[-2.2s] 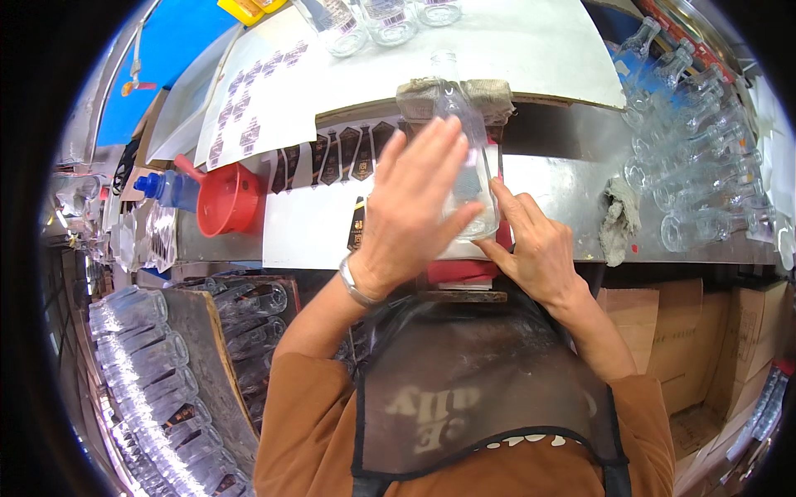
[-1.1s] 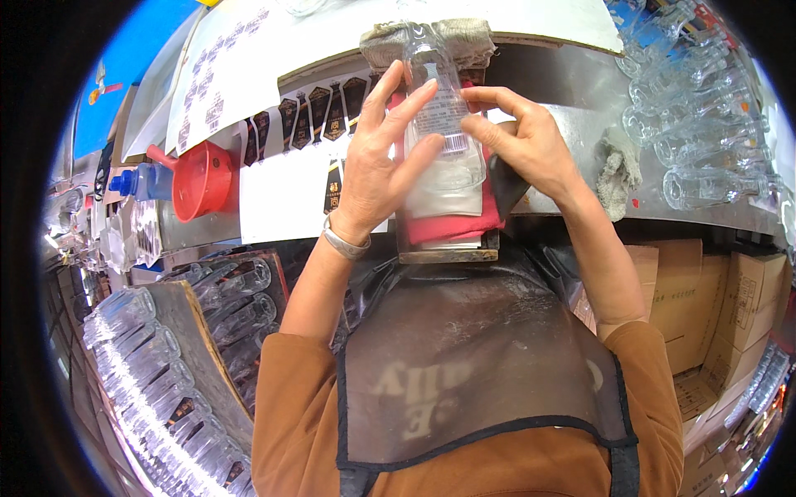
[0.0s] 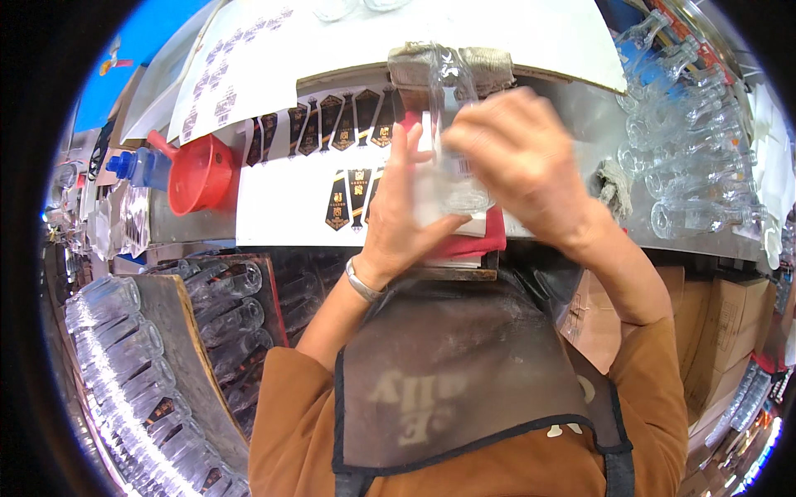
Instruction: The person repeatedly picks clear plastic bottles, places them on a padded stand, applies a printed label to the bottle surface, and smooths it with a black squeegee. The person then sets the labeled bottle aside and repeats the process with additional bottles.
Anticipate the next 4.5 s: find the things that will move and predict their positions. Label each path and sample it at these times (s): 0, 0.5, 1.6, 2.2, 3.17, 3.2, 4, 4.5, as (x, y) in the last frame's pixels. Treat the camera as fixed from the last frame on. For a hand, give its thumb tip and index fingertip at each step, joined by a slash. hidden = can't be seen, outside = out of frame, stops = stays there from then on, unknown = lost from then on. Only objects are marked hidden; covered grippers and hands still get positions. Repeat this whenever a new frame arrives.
clear bottle: (455, 130) (450, 136) (446, 134) (450, 57) outside stops
clear bottle: hidden hidden hidden hidden (695, 150) (693, 145) (444, 142) (446, 134)
black squeegee: (469, 114) (435, 112) hidden (544, 234) (716, 166) (693, 191) (492, 259) (536, 249)
left hand: (464, 218)/(396, 123) (451, 216)/(381, 127) (392, 60)/(381, 21) outside unknown
right hand: (475, 156)/(458, 137) (455, 117)/(447, 105) (431, 135)/(434, 126) (547, 235)/(540, 200) (700, 128)/(718, 115) (703, 129)/(722, 115) (465, 208)/(473, 150) (524, 195)/(525, 165)

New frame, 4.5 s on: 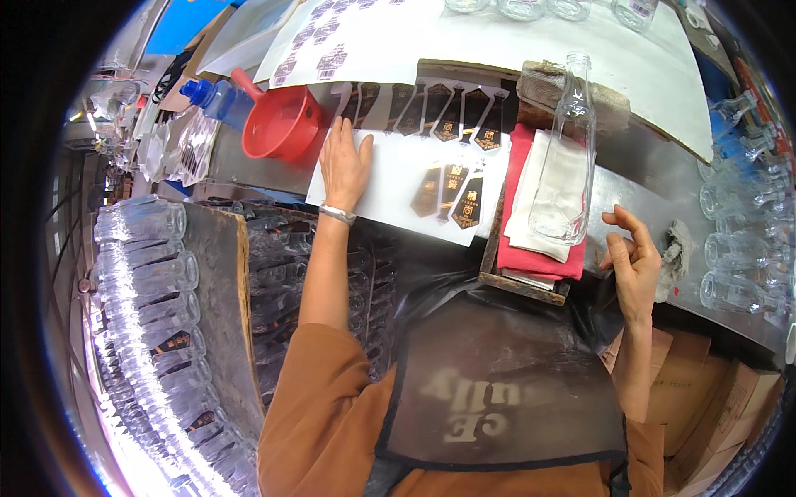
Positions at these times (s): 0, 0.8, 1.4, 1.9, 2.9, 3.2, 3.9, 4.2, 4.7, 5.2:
black squeegee: (606, 288) (602, 291) (593, 301) (561, 252) (586, 267) (583, 263) (587, 262) (587, 262) (591, 260) (599, 193)
black and gold tie-shaped label: (367, 99) (364, 156) (353, 193) (547, 192) (580, 181) stops
left hand: (369, 136)/(349, 119) (366, 217)/(364, 178) (340, 185)/(354, 185) (470, 170)/(526, 164) (558, 173)/(572, 124) (560, 168)/(576, 119) (550, 188)/(537, 134) (556, 193)/(540, 135) stops
right hand: (609, 236)/(615, 208) (605, 236)/(607, 216) (591, 246)/(593, 221) (557, 185)/(561, 174) (567, 201)/(583, 164) (567, 200)/(583, 163) (575, 191)/(576, 167) (573, 193)/(576, 168) (577, 189)/(574, 167) (580, 109)/(569, 146)

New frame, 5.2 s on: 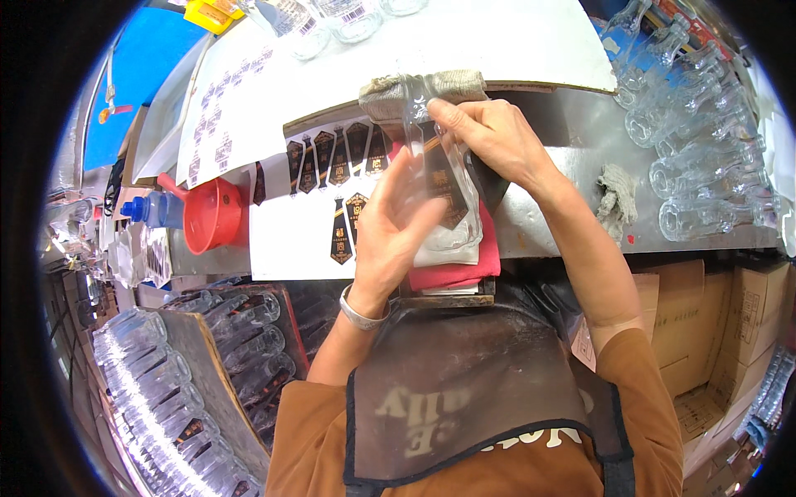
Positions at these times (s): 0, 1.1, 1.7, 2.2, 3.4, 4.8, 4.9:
black squeegee: (489, 180) (433, 72) (443, 176) (457, 128) (482, 177) (464, 271) (454, 154)
left hand: (441, 204)/(407, 150) (449, 202)/(409, 150) (447, 249)/(388, 162) (445, 249)/(388, 167) (408, 112)/(440, 134) (450, 250)/(394, 165) (446, 247)/(392, 162)
right hand: (428, 107)/(446, 143) (437, 69)/(408, 38) (477, 193)/(462, 182) (461, 125)/(446, 95) (425, 110)/(458, 146) (477, 274)/(459, 262) (470, 147)/(458, 125)

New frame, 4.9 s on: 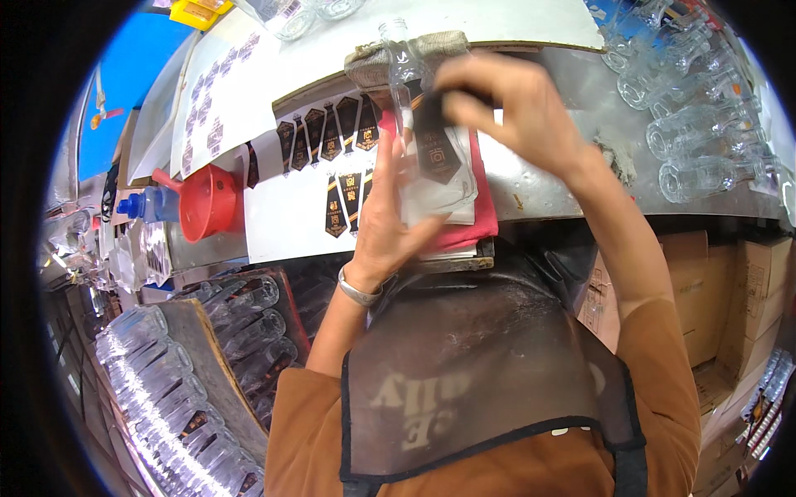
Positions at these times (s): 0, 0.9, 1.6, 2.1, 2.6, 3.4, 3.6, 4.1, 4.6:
black squeegee: (442, 112) hidden (541, 208) (530, 236) (522, 238) (508, 240) (515, 224) (495, 206) (495, 202)
black and gold tie-shaped label: (433, 143) (441, 135) (443, 132) (443, 132) (442, 130) hidden hidden hidden hidden
clear barcode label: (187, 159) (187, 159) (197, 156) (194, 169) (249, 115) (427, 141) stops
left hand: (441, 212)/(381, 128) (447, 211)/(396, 139) (201, 171)/(195, 155) (199, 178)/(197, 178) (230, 121)/(236, 115) (433, 158)/(409, 109) (425, 151)/(406, 102) (425, 149)/(421, 104) (428, 148)/(424, 101)
right hand: (458, 105)/(443, 83) (484, 188)/(482, 153) (524, 145)/(523, 126) (504, 193)/(502, 145) (476, 201)/(471, 134) (471, 199)/(466, 135) (473, 152)/(469, 124) (447, 139)/(448, 114) (447, 135)/(447, 116)

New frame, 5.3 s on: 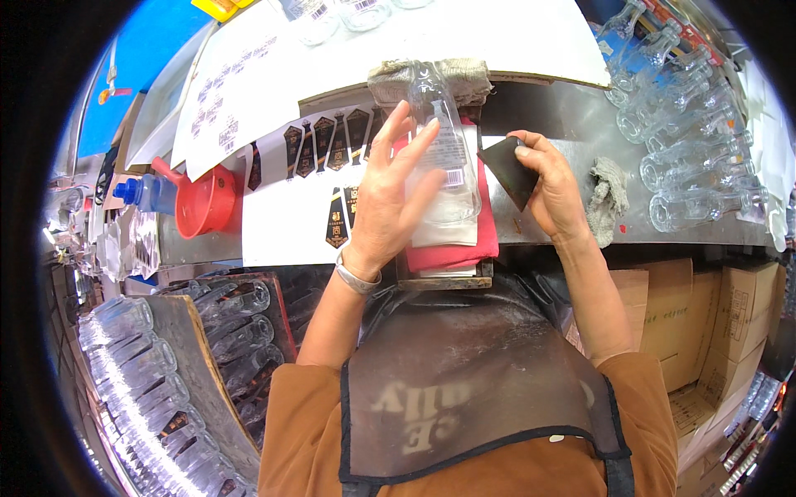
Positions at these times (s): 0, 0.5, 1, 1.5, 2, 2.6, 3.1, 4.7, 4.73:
clear bottle: (442, 143) (445, 143) (442, 144) (445, 144) (447, 145) (443, 145) (431, 140) outside outside
black squeegee: (510, 170) (506, 192) (496, 202) (486, 91) (400, 70) (428, 136) (462, 193) outside outside
clear barcode label: (445, 154) (451, 155) (449, 155) (447, 155) (451, 154) (445, 162) (434, 154) outside outside
left hand: (439, 175)/(436, 125) (450, 173)/(445, 122) (445, 176)/(439, 125) (446, 173)/(418, 107) (462, 226)/(381, 142) (451, 228)/(370, 145) (434, 233)/(379, 152) (419, 166)/(402, 111) (413, 164)/(397, 112)
right hand: (521, 146)/(507, 140) (496, 143)/(475, 142) (483, 154)/(466, 150) (489, 98)/(479, 70) (419, 71)/(403, 60) (448, 135)/(439, 117) (486, 209)/(479, 192) outside outside

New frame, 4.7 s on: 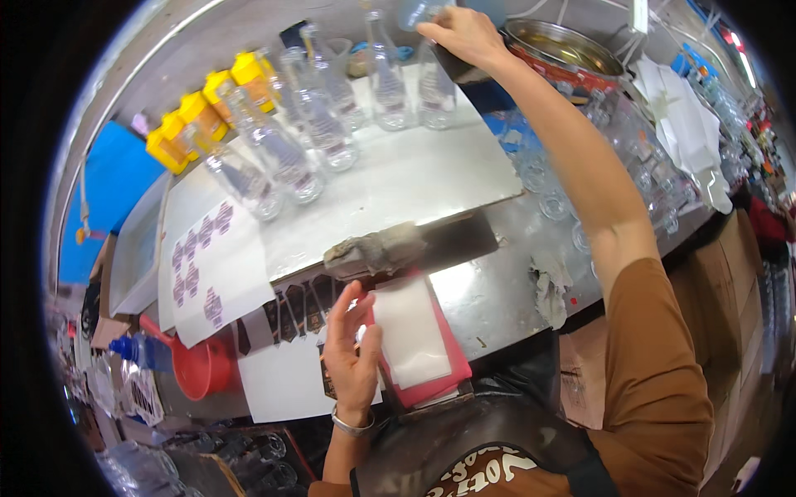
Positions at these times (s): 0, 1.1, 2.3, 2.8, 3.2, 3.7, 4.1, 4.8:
clear bottle: (434, 82) (431, 108) (431, 108) (431, 108) (431, 108) (431, 108) (431, 108) hidden
clear bottle: hidden (458, 306) (399, 298) stops
black squeegee: (460, 66) (521, 276) (494, 365) (512, 358) (510, 357) (509, 355) (507, 352) (446, 310)
black and gold tie-shaped label: (274, 317) (274, 317) (274, 317) (267, 352) (277, 369) (295, 402) (326, 380) (404, 320)
left hand: (381, 325)/(355, 283) (453, 337)/(424, 269) (326, 325)/(306, 303) (276, 380)/(257, 372) (306, 376)/(288, 361) (304, 416)/(301, 404) (366, 308)/(371, 287) (402, 322)/(388, 286)
right hand: (422, 27)/(445, 24) (476, 207)/(455, 180) (463, 324)/(456, 297) (486, 303)/(477, 289) (485, 306)/(475, 293) (485, 309)/(476, 299) (480, 307)/(470, 297) (392, 262)/(401, 266)

